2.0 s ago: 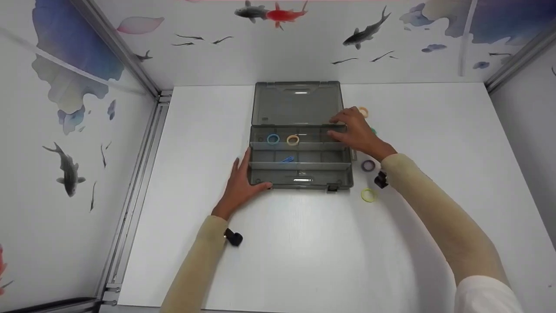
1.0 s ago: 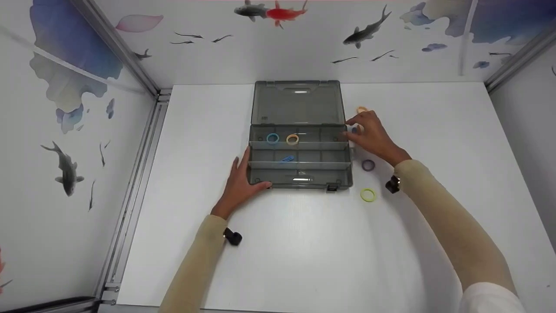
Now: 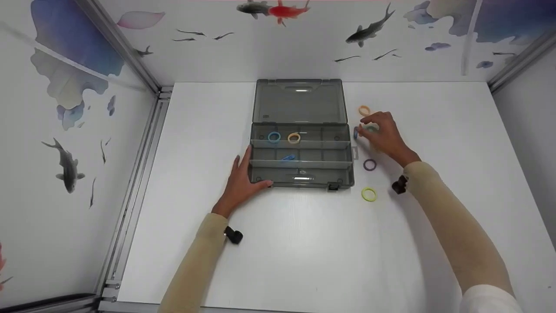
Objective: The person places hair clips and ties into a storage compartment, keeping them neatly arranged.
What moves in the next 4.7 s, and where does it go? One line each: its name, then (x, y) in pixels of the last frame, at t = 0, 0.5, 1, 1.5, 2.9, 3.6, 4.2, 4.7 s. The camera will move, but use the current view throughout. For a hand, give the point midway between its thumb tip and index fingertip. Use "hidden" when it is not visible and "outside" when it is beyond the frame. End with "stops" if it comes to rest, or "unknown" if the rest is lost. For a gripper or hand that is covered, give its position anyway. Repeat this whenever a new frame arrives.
mint green hair tie: (371, 130) (371, 130) (370, 131) (371, 132) (371, 129) (374, 119) (360, 127) (350, 129)
right hand: (362, 128) (372, 130) (374, 133) (374, 134) (375, 132) (377, 122) (364, 130) (353, 133)

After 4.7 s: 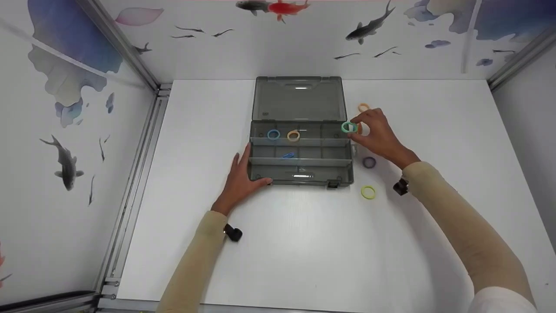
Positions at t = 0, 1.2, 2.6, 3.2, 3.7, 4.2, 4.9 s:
mint green hair tie: (349, 127) (322, 129) (311, 129) (310, 127) (314, 132) (306, 135) (306, 135)
right hand: (353, 131) (326, 133) (315, 132) (314, 131) (315, 131) (321, 131) (334, 137)

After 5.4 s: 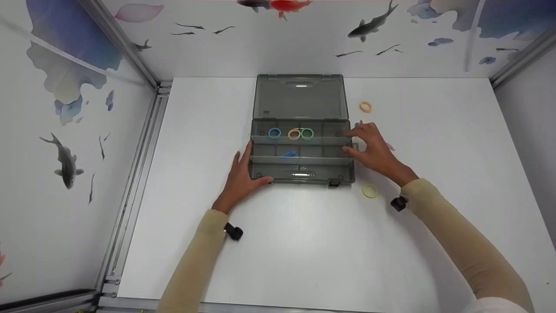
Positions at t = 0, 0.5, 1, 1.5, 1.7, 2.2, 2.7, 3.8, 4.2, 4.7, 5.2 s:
purple hair tie: (370, 161) (370, 161) (370, 161) (371, 161) (371, 161) (371, 161) (370, 162) (371, 158) (373, 145) (370, 143) (363, 139)
right hand: (347, 145) (363, 155) (368, 159) (373, 162) (374, 162) (374, 163) (374, 164) (374, 160) (375, 148) (372, 147) (365, 143)

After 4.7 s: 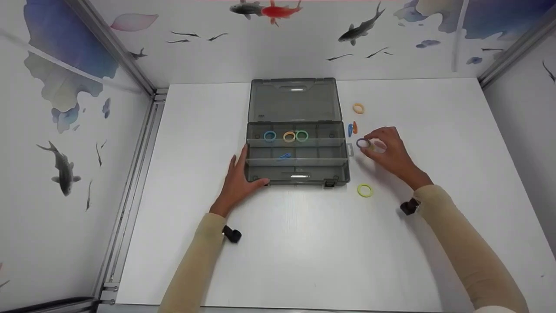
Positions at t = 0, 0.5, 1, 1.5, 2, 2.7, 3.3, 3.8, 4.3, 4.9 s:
purple hair tie: (363, 143) (356, 140) (346, 137) (337, 135) (334, 133) (336, 129) (335, 129) (333, 135) stops
right hand: (366, 147) (358, 143) (349, 141) (340, 140) (336, 136) (339, 131) (339, 131) (338, 131) (342, 133) (353, 142)

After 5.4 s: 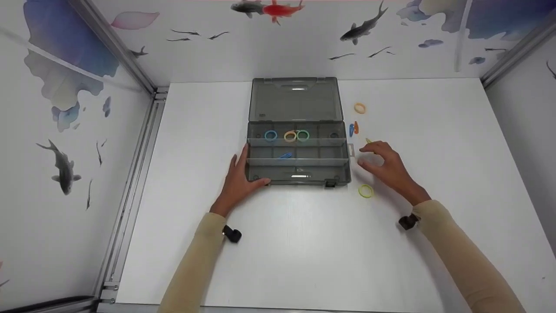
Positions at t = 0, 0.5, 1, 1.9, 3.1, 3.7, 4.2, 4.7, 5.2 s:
yellow hair tie: (366, 190) (366, 190) (366, 190) (366, 190) (367, 178) (363, 164) (345, 159) (337, 152) (333, 138)
right hand: (362, 158) (364, 175) (363, 185) (366, 194) (369, 182) (364, 168) (348, 164) (339, 155) (336, 143)

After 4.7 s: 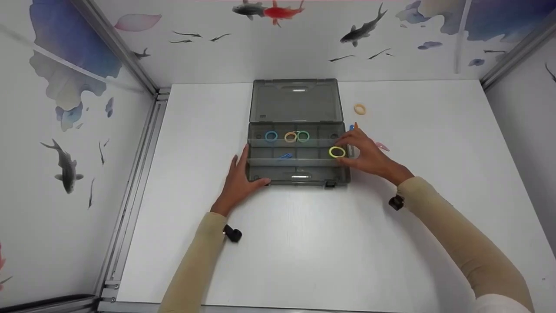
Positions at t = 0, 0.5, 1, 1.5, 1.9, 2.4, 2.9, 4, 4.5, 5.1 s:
yellow hair tie: (337, 152) (333, 139) (327, 134) (323, 130) (322, 130) (321, 130) (318, 139) stops
right hand: (339, 156) (336, 143) (329, 139) (325, 135) (324, 135) (323, 134) (324, 133) (347, 124) (358, 119) (365, 114)

